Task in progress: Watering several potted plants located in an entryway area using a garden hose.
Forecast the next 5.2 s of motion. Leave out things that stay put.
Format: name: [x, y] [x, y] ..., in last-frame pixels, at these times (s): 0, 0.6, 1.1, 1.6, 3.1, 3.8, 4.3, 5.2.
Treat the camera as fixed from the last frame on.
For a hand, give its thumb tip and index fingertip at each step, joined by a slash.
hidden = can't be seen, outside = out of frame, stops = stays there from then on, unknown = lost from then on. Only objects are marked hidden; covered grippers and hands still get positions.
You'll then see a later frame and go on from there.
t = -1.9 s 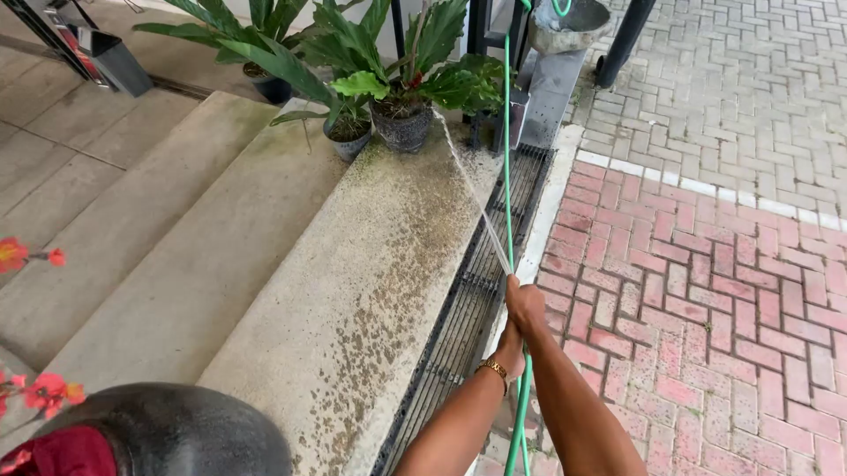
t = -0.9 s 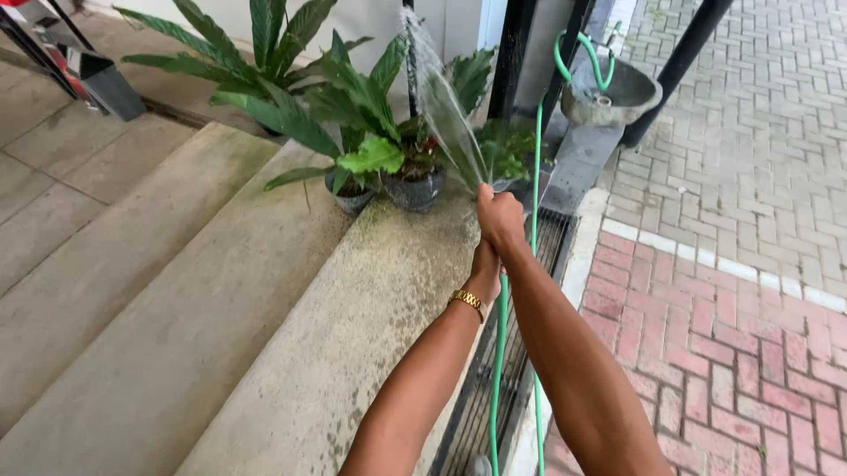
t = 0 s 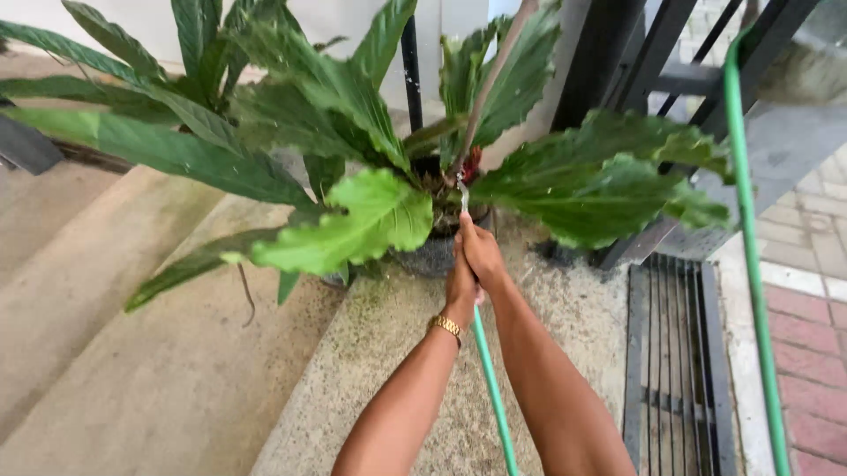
green garden hose: [490, 377] [476, 368] [491, 370] hidden [470, 418] [505, 406] [562, 394] [508, 402]
left hand: [458, 237]/[475, 273] [454, 249]/[475, 276] [468, 241]/[491, 266] [484, 264]/[496, 255] [441, 278]/[456, 313] [513, 254]/[512, 294] [553, 235]/[565, 249] [503, 276]/[524, 312]
right hand: [465, 215]/[458, 243] [460, 235]/[459, 254] [474, 227]/[475, 246] [471, 243]/[477, 261] [442, 255]/[436, 274] [523, 231]/[505, 245] [570, 216]/[566, 202] [506, 235]/[497, 235]

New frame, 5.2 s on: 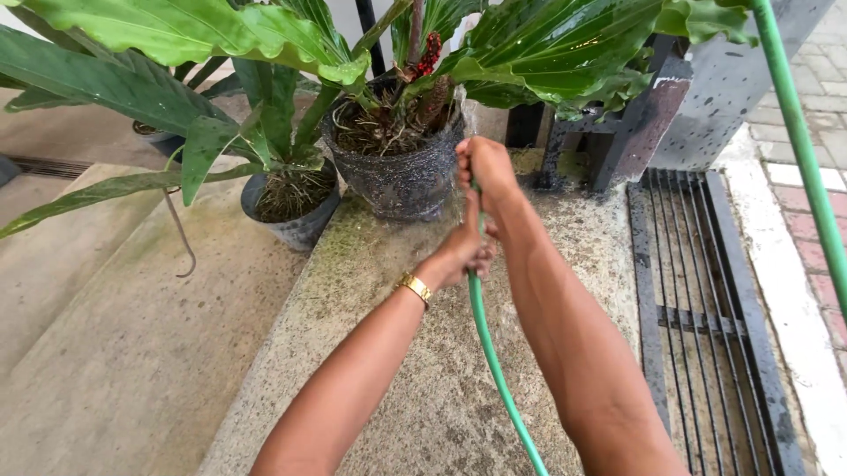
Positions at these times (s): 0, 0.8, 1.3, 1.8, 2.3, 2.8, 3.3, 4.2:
left hand: [464, 189]/[495, 234] [456, 203]/[474, 222] [437, 195]/[474, 216] [432, 194]/[461, 231] [455, 151]/[470, 198] [466, 155]/[477, 205] [457, 160]/[479, 205] [453, 166]/[467, 214]
right hand: [467, 150]/[458, 151] [457, 158]/[448, 188] [448, 177]/[434, 203] [442, 183]/[433, 210] [465, 140]/[452, 163] [478, 141]/[462, 163] [467, 150]/[452, 173] [465, 156]/[450, 181]

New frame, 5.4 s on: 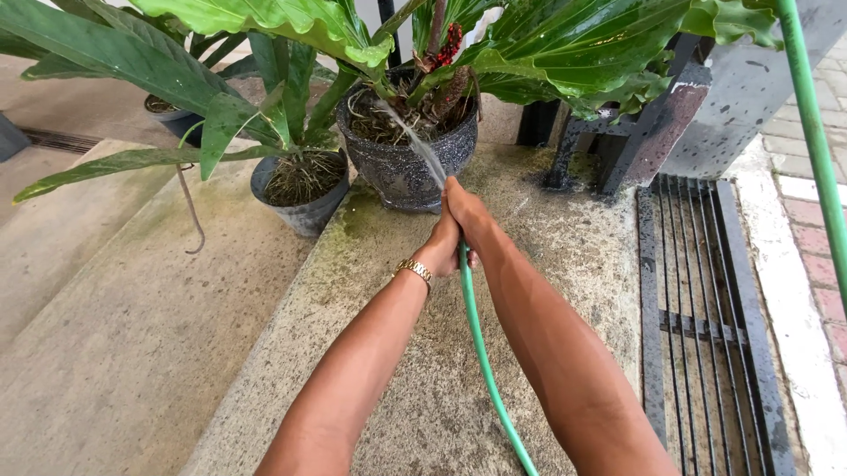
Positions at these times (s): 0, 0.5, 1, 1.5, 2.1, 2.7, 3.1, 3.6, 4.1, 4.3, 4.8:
green garden hose: [479, 344] [473, 345] [470, 348] [466, 350] [474, 353] [473, 353] [472, 352] [489, 351] [494, 350] stops
left hand: [444, 190]/[473, 230] [428, 187]/[461, 232] [435, 189]/[457, 232] [447, 182]/[461, 230] [442, 180]/[464, 223] [440, 179]/[463, 222] [439, 180]/[462, 225] [433, 192]/[427, 187] [416, 229]/[407, 191] [424, 231]/[428, 221] [422, 241]/[423, 242]
right hand: [448, 181]/[442, 206] [431, 178]/[425, 205] [444, 176]/[433, 202] [458, 171]/[443, 194] [453, 169]/[438, 196] [450, 171]/[439, 194] [450, 172]/[436, 198] [455, 173]/[451, 203] [459, 182]/[455, 213] stops

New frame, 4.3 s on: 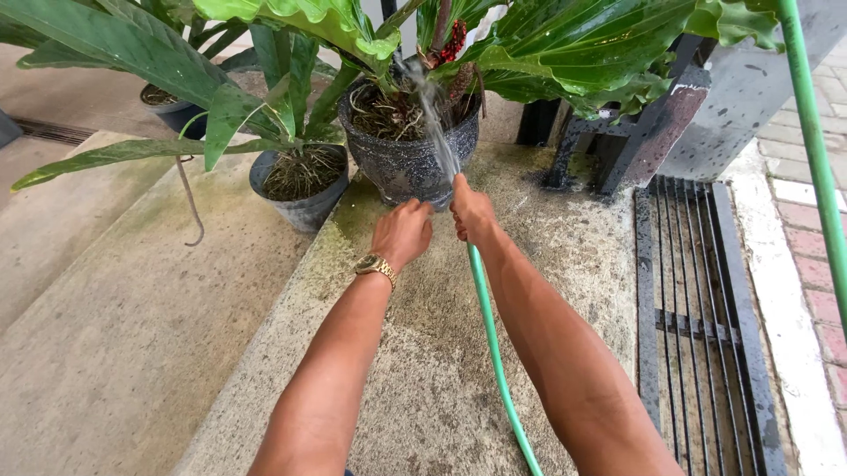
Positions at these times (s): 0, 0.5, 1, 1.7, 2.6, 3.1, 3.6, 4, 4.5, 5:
green garden hose: [494, 344] [497, 346] [498, 346] [489, 348] [516, 350] [549, 334] [548, 329] [534, 324] [523, 322] [524, 323]
left hand: [425, 225]/[429, 215] [423, 235]/[423, 236] [419, 229]/[420, 232] [418, 233]/[422, 236] [526, 171]/[530, 171] [604, 116]/[614, 107] [553, 117]/[566, 116] [511, 121]/[536, 133] [498, 128]/[517, 141] [505, 134]/[523, 148]
right hand: [459, 176]/[458, 208] [461, 182]/[458, 211] [449, 182]/[449, 215] [467, 174]/[456, 205] [571, 148]/[540, 184] [636, 92]/[611, 117] [586, 91]/[582, 122] [550, 90]/[537, 125] [543, 100]/[518, 131] [537, 100]/[513, 132]

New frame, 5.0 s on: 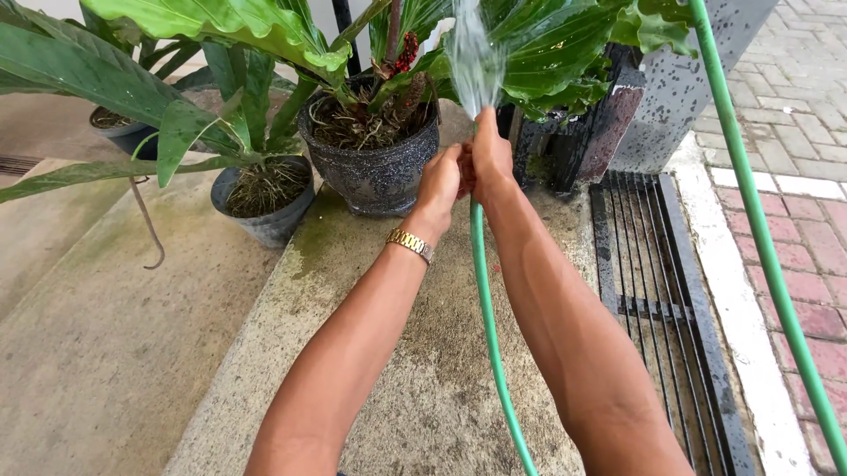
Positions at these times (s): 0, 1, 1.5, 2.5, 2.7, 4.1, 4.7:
green garden hose: [490, 331] [505, 327] [501, 327] [486, 314] [478, 301] [140, 407] [204, 449]
left hand: [456, 146]/[474, 159] [422, 125]/[449, 148] [418, 125]/[440, 148] [400, 134]/[430, 161] [381, 117]/[432, 135] [167, 173]/[230, 206] [249, 209]/[302, 255]
right hand: [484, 111]/[464, 144] [436, 104]/[438, 139] [432, 104]/[453, 136] [407, 111]/[414, 158] [390, 100]/[410, 150] [237, 182]/[247, 237] [302, 227]/[313, 277]

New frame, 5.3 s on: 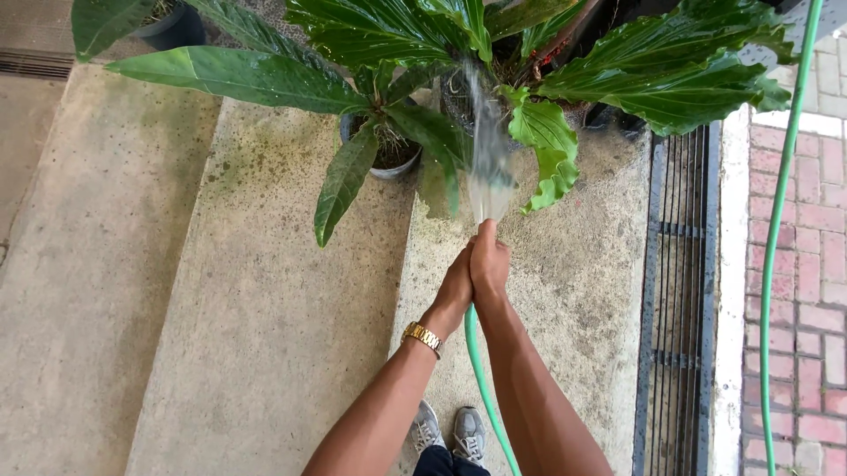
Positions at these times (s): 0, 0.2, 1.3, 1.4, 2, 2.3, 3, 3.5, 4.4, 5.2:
green garden hose: [479, 377] [480, 379] [489, 379] [482, 381] [466, 385] [455, 389] [441, 393] [444, 393] [465, 384] [455, 384]
left hand: [470, 242]/[483, 249] [475, 238]/[489, 244] [425, 227]/[444, 220] [420, 227]/[441, 219] [410, 254]/[436, 251] [382, 254]/[400, 243] [371, 254]/[391, 244] [371, 256]/[389, 245] [400, 264]/[432, 263] [419, 261]/[449, 280]
right hand: [487, 224]/[473, 249] [483, 220]/[466, 241] [433, 203]/[428, 229] [429, 200]/[425, 224] [411, 233]/[420, 257] [379, 230]/[385, 255] [375, 233]/[377, 255] [371, 235]/[377, 258] [398, 245]/[415, 265] [424, 241]/[423, 265]

